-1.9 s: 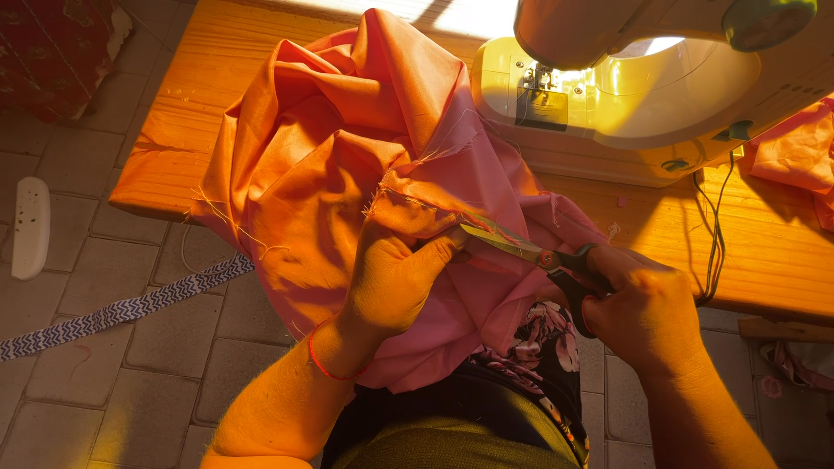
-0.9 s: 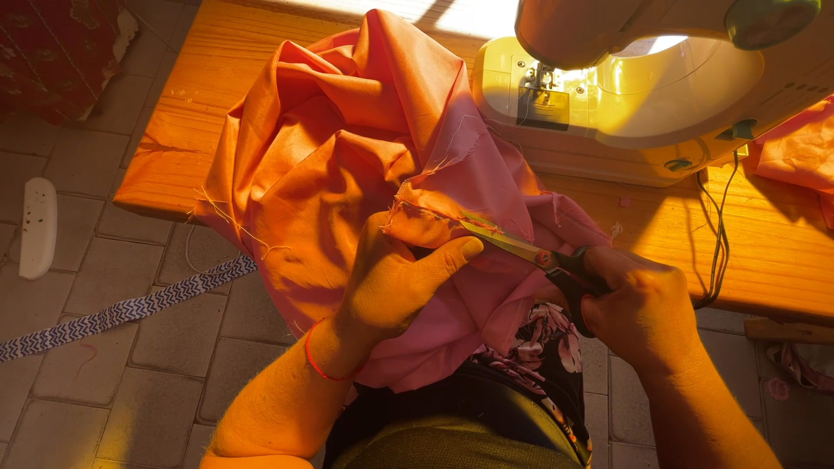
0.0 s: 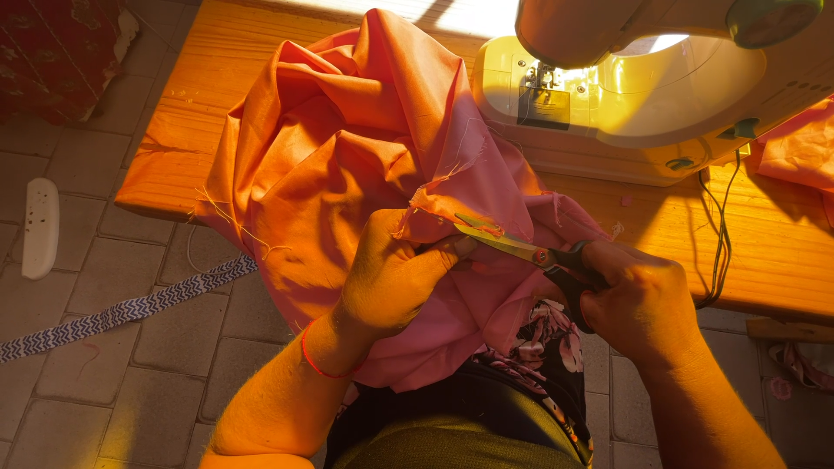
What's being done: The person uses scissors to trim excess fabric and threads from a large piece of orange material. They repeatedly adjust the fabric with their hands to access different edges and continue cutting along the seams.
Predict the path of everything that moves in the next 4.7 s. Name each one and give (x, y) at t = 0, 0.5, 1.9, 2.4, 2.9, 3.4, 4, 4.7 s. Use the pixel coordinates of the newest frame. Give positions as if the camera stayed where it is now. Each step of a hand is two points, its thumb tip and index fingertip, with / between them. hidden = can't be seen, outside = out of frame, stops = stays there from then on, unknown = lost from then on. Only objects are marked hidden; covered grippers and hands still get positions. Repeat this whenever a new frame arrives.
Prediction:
large orange-pink fabric: (387, 189) (389, 189) (388, 202) (388, 199) (395, 199) stops
black-handled scissors: (542, 257) (533, 254) (615, 217) (620, 234) (618, 245) (596, 257) (586, 258) (575, 252)
left hand: (477, 240)/(493, 243) (467, 241)/(470, 244) (407, 220)/(413, 201) (460, 282)/(461, 256) (504, 232)/(500, 229) (511, 253)/(511, 254) (495, 262)/(493, 272) (502, 252)/(495, 268)
right hand: (549, 277)/(585, 278) (585, 297)/(584, 283) (585, 249)/(604, 253) (578, 264)/(599, 269) (581, 279)/(606, 279) (598, 287)/(647, 265) (604, 282)/(602, 255) (588, 275)/(608, 271)

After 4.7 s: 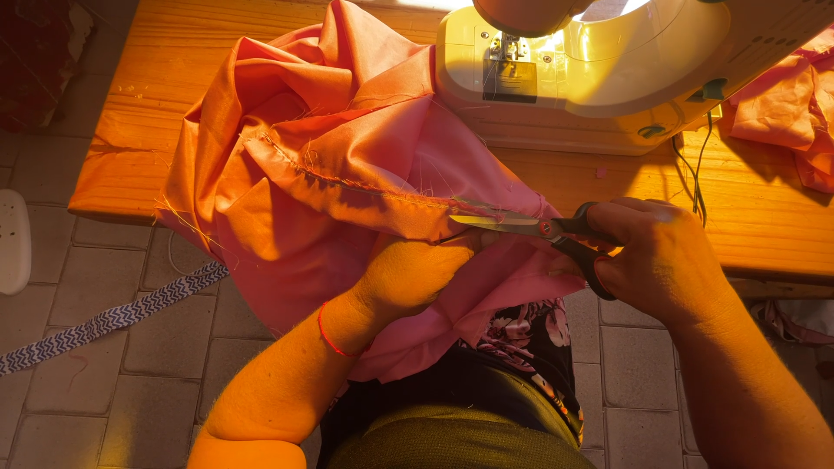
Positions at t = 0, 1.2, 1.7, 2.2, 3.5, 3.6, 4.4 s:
left hand: (474, 233)/(468, 250) (462, 229)/(441, 245) (475, 242)/(486, 243) (453, 229)/(463, 218) (445, 228)/(463, 206) (445, 226)/(463, 202) (455, 222)/(461, 193)
right hand: (562, 251)/(582, 245) (560, 245)/(604, 257) (583, 250)/(591, 254) (575, 255)/(560, 235) (568, 249)/(561, 237) (568, 250)/(560, 235) (557, 249)/(561, 232)

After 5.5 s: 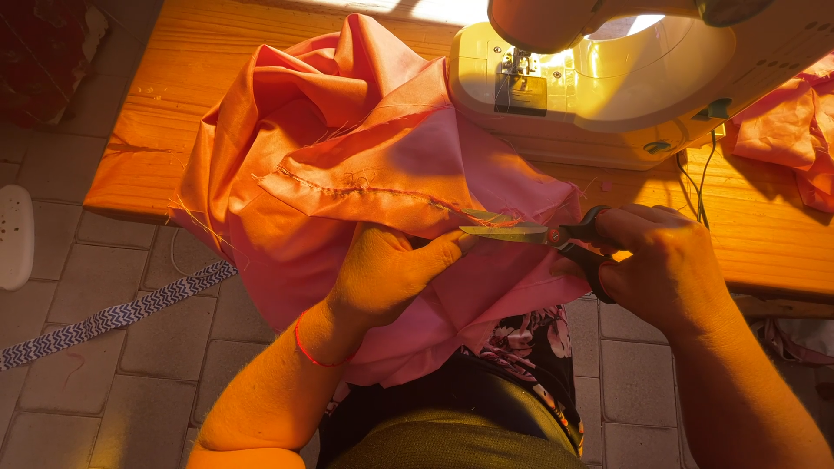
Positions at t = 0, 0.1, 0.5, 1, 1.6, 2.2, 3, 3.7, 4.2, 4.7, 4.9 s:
large orange-pink fabric: (373, 197) (373, 197) (373, 198) (372, 199) (370, 201) (375, 199) (374, 200) (373, 200) (372, 201) (358, 194) (354, 199)
black-handled scissors: (554, 236) (552, 235) (551, 237) (546, 214) (574, 217) (557, 241) (551, 242) (540, 241) (550, 237) (576, 216) (540, 243)
left hand: (474, 231)/(489, 217) (477, 233)/(497, 219) (474, 238)/(487, 218) (500, 241)/(518, 229) (466, 229)/(462, 212) (483, 229)/(489, 226) (477, 237)/(480, 223) (481, 233)/(484, 232) (487, 232)/(496, 207) (283, 52)/(283, 42) (303, 25)/(298, 15)
right hand: (573, 261)/(583, 237) (577, 258)/(576, 232) (573, 257)/(593, 254) (532, 241)/(545, 231) (551, 258)/(603, 215) (569, 263)/(580, 233) (569, 260)/(586, 259) (547, 273)/(586, 274) (535, 290)/(554, 269) (540, 259)/(568, 232) (497, 284)/(523, 243)

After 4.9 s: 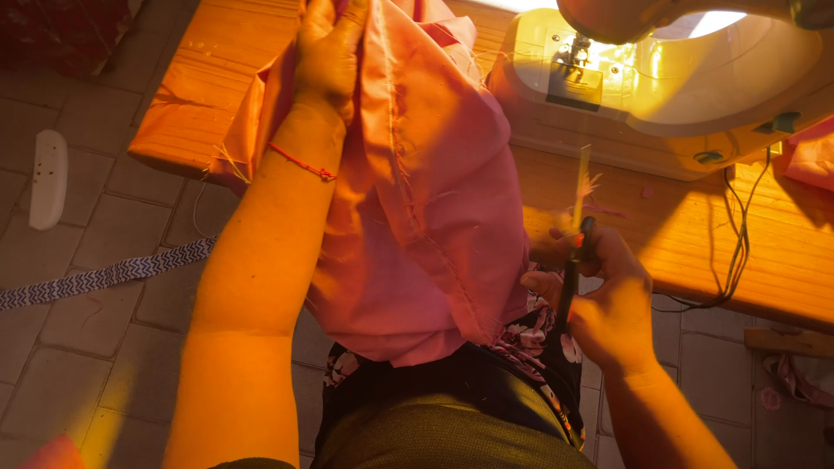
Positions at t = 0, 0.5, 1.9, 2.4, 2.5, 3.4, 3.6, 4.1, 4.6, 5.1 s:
large orange-pink fabric: (391, 176) (412, 173) (417, 180) (422, 176) (422, 178) (421, 176) (424, 174) (422, 174) (427, 176) (429, 176)
black-handled scissors: (577, 241) (601, 180) (605, 180) (674, 300) (638, 295) (588, 285) (588, 288) (584, 289) (586, 295) (589, 294)
left hand: outside (330, 3)/outside (492, 223)/(483, 227) (509, 240)/(507, 240) (513, 246)/(518, 240) (534, 253)/(532, 250) (539, 255)/(533, 255) (544, 261)/(537, 262) (531, 248)/(523, 238) (542, 251)/(535, 262)
right hand: (527, 277)/(558, 239) (584, 205)/(604, 203) (561, 212)/(599, 200) (618, 357)/(678, 309) (602, 357)/(666, 330) (580, 329)/(648, 330) (577, 341)/(651, 339) (575, 336)/(647, 346) (578, 341)/(652, 350) (578, 341)/(653, 343)

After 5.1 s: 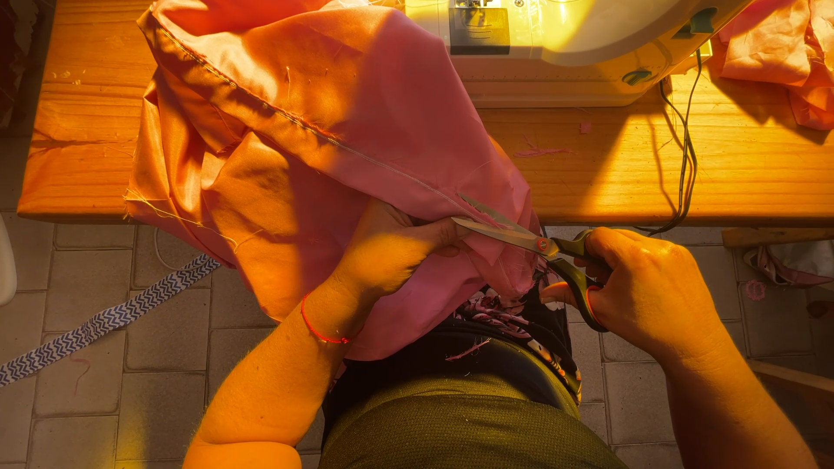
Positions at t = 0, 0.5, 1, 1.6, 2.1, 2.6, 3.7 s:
left hand: (473, 219)/(469, 232) (477, 224)/(469, 220) (512, 258)/(500, 294) (479, 228)/(463, 239) (467, 221)/(461, 229) (505, 262)/(507, 279) (464, 233)/(457, 213)

